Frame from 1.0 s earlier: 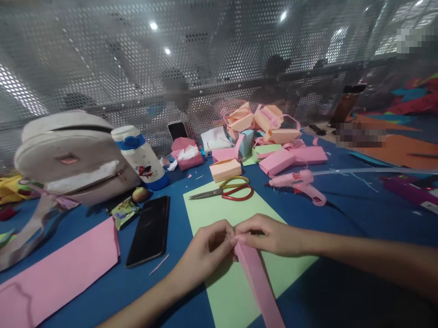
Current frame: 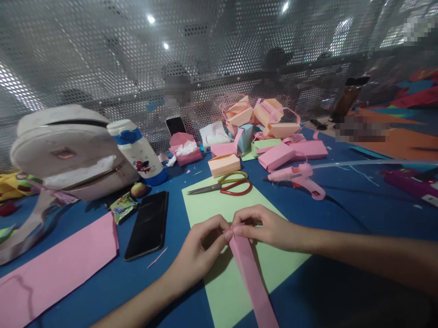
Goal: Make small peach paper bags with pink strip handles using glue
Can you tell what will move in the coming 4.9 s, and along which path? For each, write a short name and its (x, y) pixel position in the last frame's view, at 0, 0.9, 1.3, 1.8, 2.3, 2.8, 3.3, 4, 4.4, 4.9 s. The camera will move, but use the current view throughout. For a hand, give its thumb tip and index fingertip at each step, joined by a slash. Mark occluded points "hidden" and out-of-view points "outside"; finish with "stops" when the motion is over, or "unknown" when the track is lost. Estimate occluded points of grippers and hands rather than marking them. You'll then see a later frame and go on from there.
wide pink paper strip: (252, 277) (250, 275) (252, 270) (254, 268) (251, 269) (235, 250) (220, 228) (236, 253) stops
left hand: (235, 230)/(230, 243) (237, 232)/(228, 243) (237, 233)/(229, 245) (238, 232)/(234, 241) (236, 230)/(227, 242) (245, 242)/(234, 240) (223, 223)/(216, 227) (232, 250)/(228, 251) (217, 250)/(223, 255) (210, 259)/(224, 252)
right hand: (229, 232)/(238, 240) (229, 233)/(239, 235) (230, 239)/(237, 236) (231, 235)/(225, 232) (231, 234)/(228, 233) (233, 213)/(235, 215) (239, 201)/(241, 200) (244, 234)/(245, 239) (245, 232)/(240, 241) (246, 240)/(236, 242)

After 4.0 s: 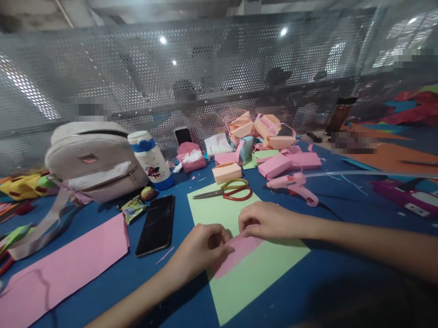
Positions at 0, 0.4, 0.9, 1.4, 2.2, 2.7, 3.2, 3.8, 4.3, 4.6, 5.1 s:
wide pink paper strip: (237, 251) (237, 251) (234, 251) (236, 247) (247, 240) (244, 244) (244, 246) (255, 236) (249, 248) (254, 246) (250, 251)
left hand: (234, 247)/(231, 249) (220, 247)/(226, 253) (214, 254)/(227, 249) (207, 253)/(219, 256) (220, 249)/(235, 241) (180, 275)/(212, 259) (202, 256)/(226, 247) (247, 235)/(242, 235) (228, 248)/(218, 268) (190, 263)/(185, 277) (237, 254)/(233, 282)
right hand: (245, 234)/(246, 238) (246, 232)/(241, 241) (246, 239)/(237, 241) (259, 224)/(255, 230) (273, 225)/(265, 226) (291, 222)/(279, 226) (286, 226)/(273, 229) (260, 228)/(260, 230) (265, 232)/(270, 237) (275, 231)/(281, 238) (264, 241)/(266, 247)

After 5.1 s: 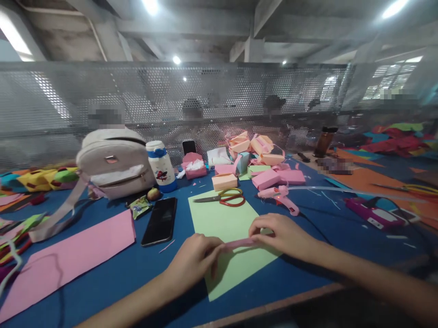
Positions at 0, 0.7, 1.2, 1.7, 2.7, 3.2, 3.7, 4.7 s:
wide pink paper strip: (238, 243) (240, 240) (265, 253) (254, 262) (239, 244) (237, 248) (236, 245) (238, 241)
left hand: (228, 244)/(223, 268) (215, 239)/(197, 268) (209, 211)/(213, 210) (246, 217)/(238, 222) (230, 222)/(226, 239) (229, 226)/(220, 242) (230, 223)/(225, 234) (230, 223)/(223, 233)
right hand: (250, 236)/(251, 242) (268, 222)/(273, 229) (249, 236)/(268, 249) (238, 240)/(254, 251) (230, 227)/(242, 231) (228, 227)/(244, 231) (226, 219)/(237, 234) (226, 222)/(230, 228)

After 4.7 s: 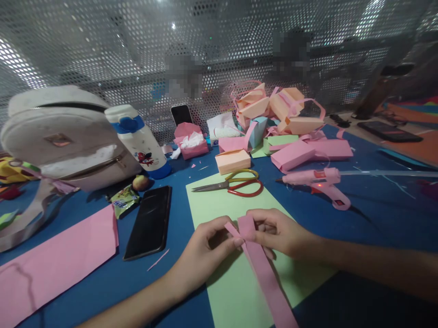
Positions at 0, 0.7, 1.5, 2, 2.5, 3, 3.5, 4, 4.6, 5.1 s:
wide pink paper strip: (264, 272) (264, 271) (257, 264) (256, 265) (255, 262) (256, 258) (257, 256) (257, 252) stops
left hand: (248, 237)/(237, 249) (253, 243)/(243, 251) (246, 237)/(243, 244) (247, 238)/(237, 248) (253, 246)/(236, 250) (249, 241)/(237, 245) (248, 243)/(235, 248) (246, 239)/(238, 247) (246, 235)/(239, 246) (251, 239)/(237, 246)
right hand: (241, 237)/(248, 241) (242, 244)/(253, 241) (242, 240)/(239, 240) (243, 246)/(242, 240) (242, 247)/(244, 241) (240, 246)/(246, 240) (242, 244)/(239, 238) (242, 237)/(235, 232) (239, 235)/(237, 232) (242, 237)/(236, 229)

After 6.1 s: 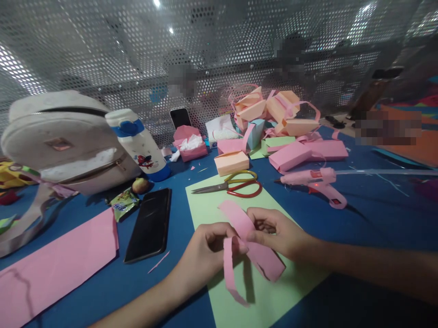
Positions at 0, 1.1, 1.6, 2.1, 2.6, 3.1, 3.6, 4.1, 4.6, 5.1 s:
wide pink paper strip: (254, 242) (252, 237) (252, 233) (251, 231) (251, 230) (252, 226) (260, 215) (253, 270) (273, 261) (251, 264)
thin torn pink paper strip: hidden hidden hidden hidden hidden hidden (199, 229) (203, 200) stops
left hand: (262, 258)/(239, 258) (257, 254)/(241, 246) (258, 253)/(243, 247) (251, 242)/(237, 243) (247, 238)/(239, 243) (246, 237)/(237, 239) (189, 197)/(204, 198) (216, 219)/(231, 212) (240, 253)/(235, 267) (236, 264)/(232, 273)
right hand: (241, 239)/(253, 240) (242, 236)/(237, 233) (241, 232)/(239, 230) (242, 235)/(235, 226) (241, 241)/(241, 233) (241, 241)/(243, 229) (259, 222)/(251, 231) (258, 284)/(278, 277) (288, 250)/(306, 264) (257, 250)/(264, 259)

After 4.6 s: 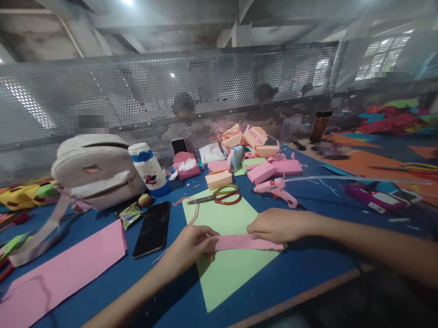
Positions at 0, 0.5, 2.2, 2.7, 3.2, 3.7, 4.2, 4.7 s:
wide pink paper strip: (243, 242) (229, 247) (219, 244) (226, 245) (228, 241) (230, 242) (225, 243) (224, 245)
left hand: (220, 238)/(217, 250) (218, 247)/(215, 254) unknown
right hand: (253, 234)/(265, 244) (233, 238)/(238, 244) (237, 232)/(230, 239) (237, 233)/(236, 239) (236, 229)/(234, 238) (235, 231)/(232, 240) (235, 236)/(228, 245) (239, 236)/(230, 246)

